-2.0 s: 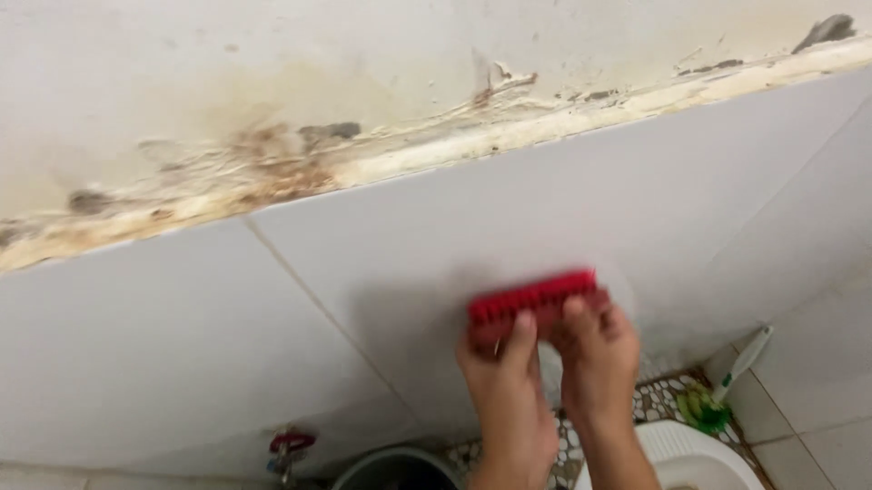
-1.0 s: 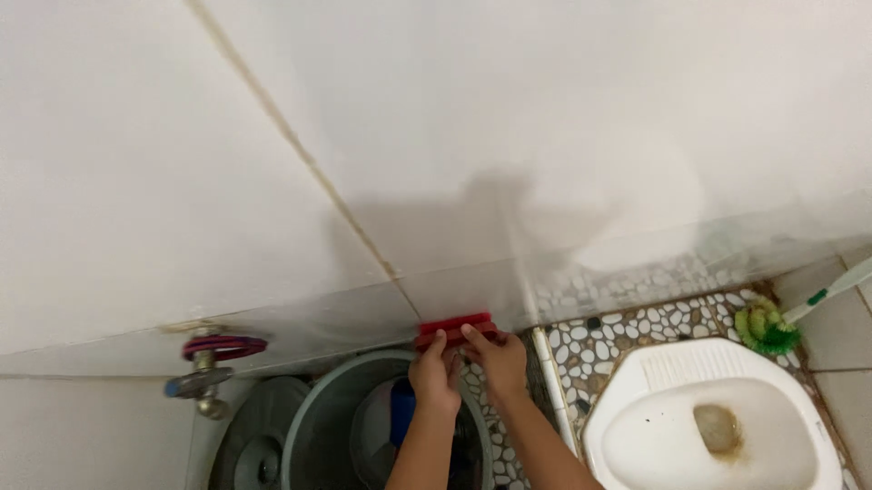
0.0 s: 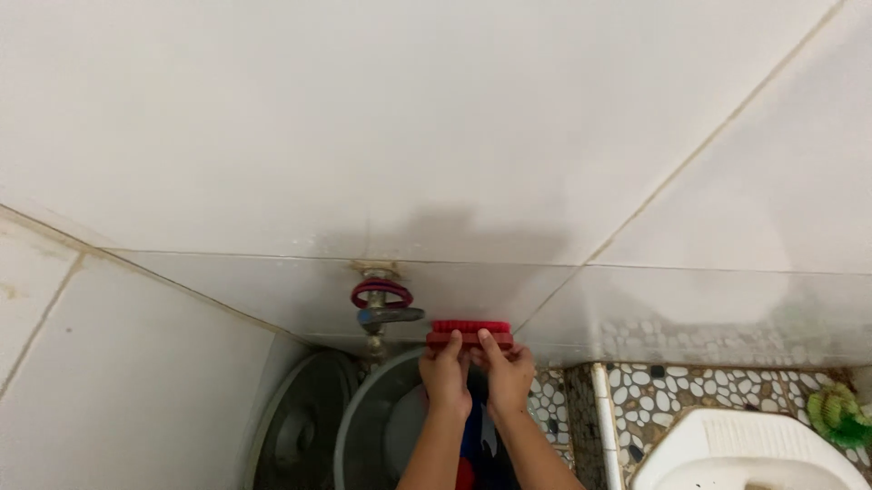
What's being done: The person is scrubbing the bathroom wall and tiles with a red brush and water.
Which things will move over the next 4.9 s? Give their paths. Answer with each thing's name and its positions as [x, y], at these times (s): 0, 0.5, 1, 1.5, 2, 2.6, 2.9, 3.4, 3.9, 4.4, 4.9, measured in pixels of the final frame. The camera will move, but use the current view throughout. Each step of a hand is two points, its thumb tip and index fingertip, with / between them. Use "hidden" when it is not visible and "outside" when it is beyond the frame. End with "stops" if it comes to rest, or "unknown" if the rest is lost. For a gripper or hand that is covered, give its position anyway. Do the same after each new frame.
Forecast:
red scrub brush: [470, 335] [442, 334] [366, 351] [209, 363] hidden [303, 332] [306, 177] [449, 326] [449, 339] [494, 354] [467, 346]
metal faucet lever with blue cap: [391, 316] [391, 316] [391, 316] [391, 316] [391, 316] [391, 316] [391, 316] [391, 316] [380, 361] [391, 360] [361, 373]
left hand: [455, 333]/[449, 330] [417, 342]/[410, 338] [350, 348]/[349, 348] [170, 356]/[191, 354] unknown
right hand: [485, 333]/[498, 339] [449, 335]/[464, 335] [374, 350]/[387, 355] [219, 351]/[252, 368] unknown

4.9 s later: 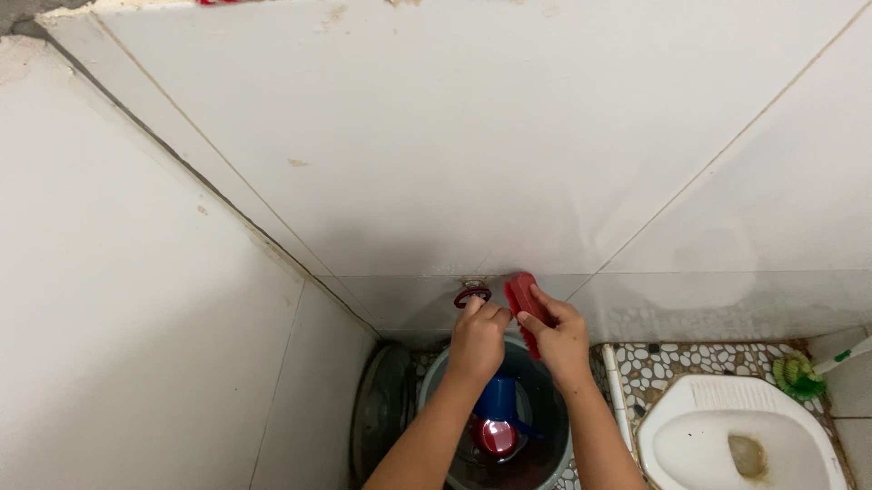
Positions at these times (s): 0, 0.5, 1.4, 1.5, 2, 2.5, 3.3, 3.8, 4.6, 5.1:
red scrub brush: [527, 310] [493, 314] [481, 345] [481, 344] [491, 341] [484, 358] [468, 333] [525, 323] [536, 282] [562, 283]
metal faucet lever with blue cap: [489, 318] [482, 322] [480, 309] [481, 310] [485, 299] [495, 316] stops
left hand: [497, 325]/[506, 317] [477, 349]/[484, 335] [472, 314]/[470, 290] [475, 314]/[475, 292] [481, 305]/[471, 299] [462, 348]/[462, 343] [453, 352]/[455, 346] [489, 341]/[483, 317] [495, 359]/[486, 328] [508, 361]/[490, 321]
right hand: [520, 315]/[532, 287] [496, 313]/[491, 288] [495, 330]/[475, 323] [498, 331]/[477, 325] [492, 340]/[502, 326] [480, 371]/[497, 342] [479, 354]/[467, 328] [519, 350]/[523, 317] [549, 322]/[535, 306] [559, 316]/[542, 302]

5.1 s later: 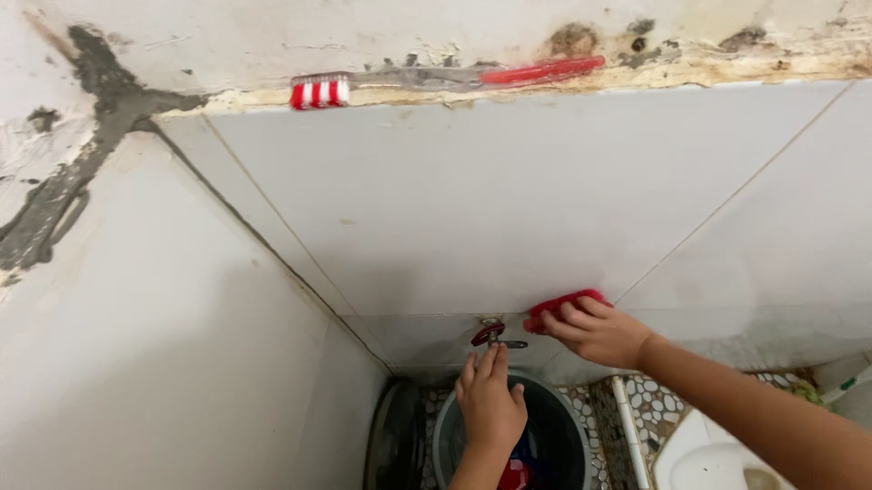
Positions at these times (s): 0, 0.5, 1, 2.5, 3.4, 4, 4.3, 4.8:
red scrub brush: [567, 309] [557, 310] [565, 301] [488, 341] [490, 362] [500, 407] [472, 341] [474, 353]
left hand: [517, 387]/[499, 347] [508, 388]/[499, 344] [495, 384]/[498, 337] [452, 370]/[428, 323] [469, 377]/[466, 337] [464, 378]/[459, 339] [450, 380]/[434, 346] [444, 385]/[431, 356]
right hand: [565, 341]/[548, 328] [563, 340]/[542, 327] [577, 326]/[546, 320] [492, 365]/[498, 337] [495, 355]/[491, 339] [496, 416]/[496, 384] [479, 375]/[470, 343] [460, 370]/[464, 350]

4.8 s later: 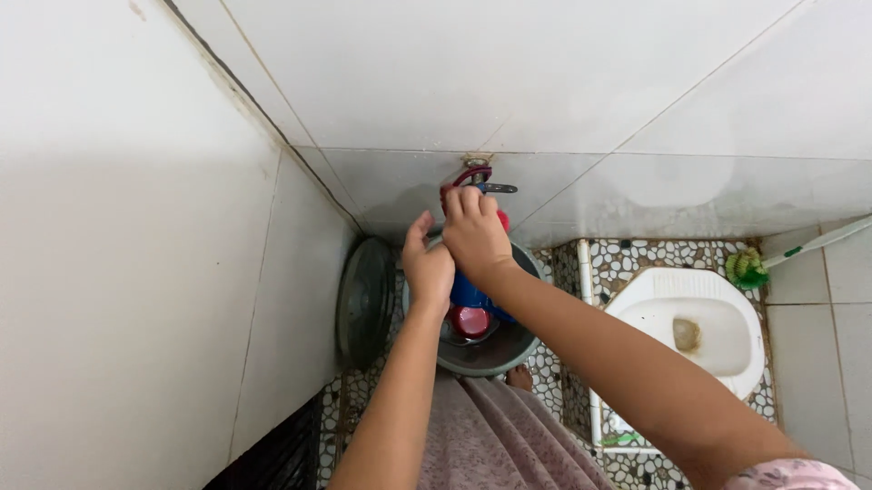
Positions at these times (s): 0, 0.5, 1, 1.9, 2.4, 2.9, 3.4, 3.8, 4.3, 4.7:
red scrub brush: [476, 208] [590, 152] [559, 160] [810, 121] [565, 212] [492, 220] [558, 224] [546, 238] [525, 235] [425, 259]
left hand: [441, 241]/[430, 214] [450, 231]/[441, 204] [495, 225]/[491, 196] [497, 244]/[502, 205] [475, 262]/[472, 234] [490, 241]/[468, 209] [498, 208]/[493, 196] [507, 223]/[500, 204] [450, 297]/[432, 281] [438, 301]/[416, 281]
right hand: [460, 224]/[465, 205] [603, 178]/[573, 175] [566, 185]/[542, 182] [747, 133]/[780, 131] [573, 204]/[571, 206] [511, 217]/[503, 219] [578, 220]/[563, 222] [564, 233]/[551, 236] [512, 250]/[529, 234] [443, 266]/[435, 250]

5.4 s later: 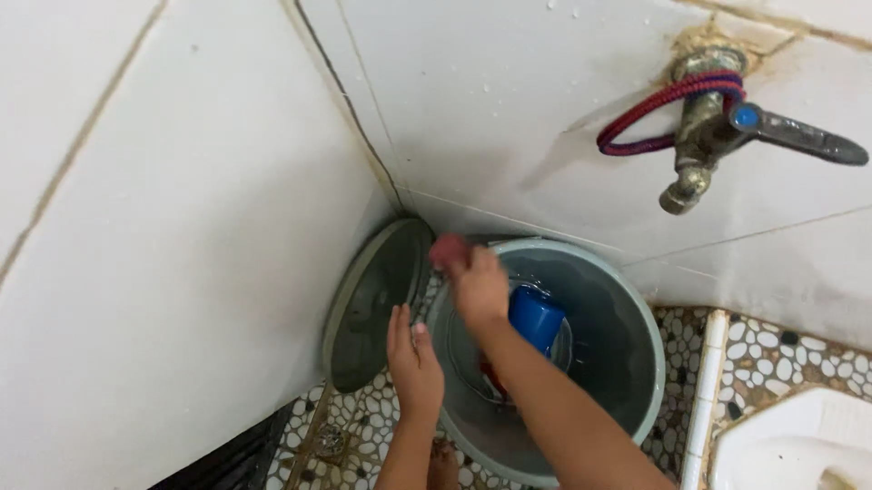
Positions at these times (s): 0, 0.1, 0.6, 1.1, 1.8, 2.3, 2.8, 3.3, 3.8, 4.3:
red scrub brush: [454, 256] [419, 306] [420, 323] [437, 377] [460, 446] [552, 455] [628, 320] [643, 348] [663, 400] [477, 277]
left hand: [419, 324]/[407, 304] [421, 325]/[408, 305] [419, 334]/[408, 315] [414, 351]/[409, 336] [434, 391]/[417, 353] [444, 411]/[423, 378] [435, 413]/[418, 385] [438, 415]/[421, 384] stops
right hand: [456, 274]/[456, 265] [432, 337]/[429, 324] [426, 339]/[434, 321] [437, 413]/[424, 392] [466, 481]/[469, 439] [547, 479]/[555, 446] [625, 344]/[630, 313] [638, 373]/[645, 340] [644, 424]/[671, 384] [469, 300]/[479, 264]

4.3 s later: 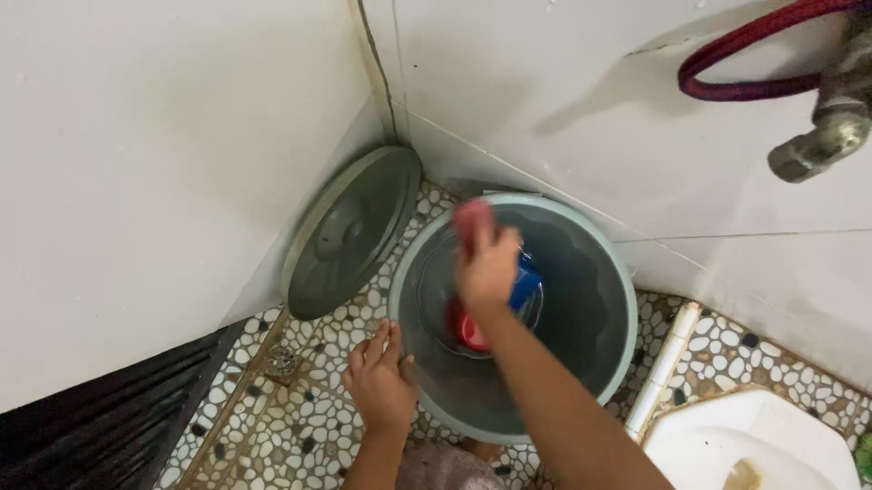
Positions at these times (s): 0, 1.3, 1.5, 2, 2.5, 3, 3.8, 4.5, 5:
red scrub brush: [474, 229] [416, 323] [428, 370] [523, 387] [548, 379] [604, 307] [508, 224] [432, 255] [414, 337]
left hand: [408, 357]/[393, 326] [391, 365]/[396, 334] [396, 367]/[392, 334] [474, 433]/[463, 412] [456, 431]/[449, 415] [467, 434]/[455, 403] [465, 440]/[454, 420] [456, 435]/[441, 398] [444, 416]/[390, 350]
right hand: [460, 251]/[480, 215] [416, 301]/[426, 309] [423, 361]/[424, 341] [532, 403]/[537, 392] [563, 392]/[567, 369] [588, 334]/[581, 319] [520, 246]/[500, 224] [445, 237]/[438, 247] [409, 320]/[418, 342]

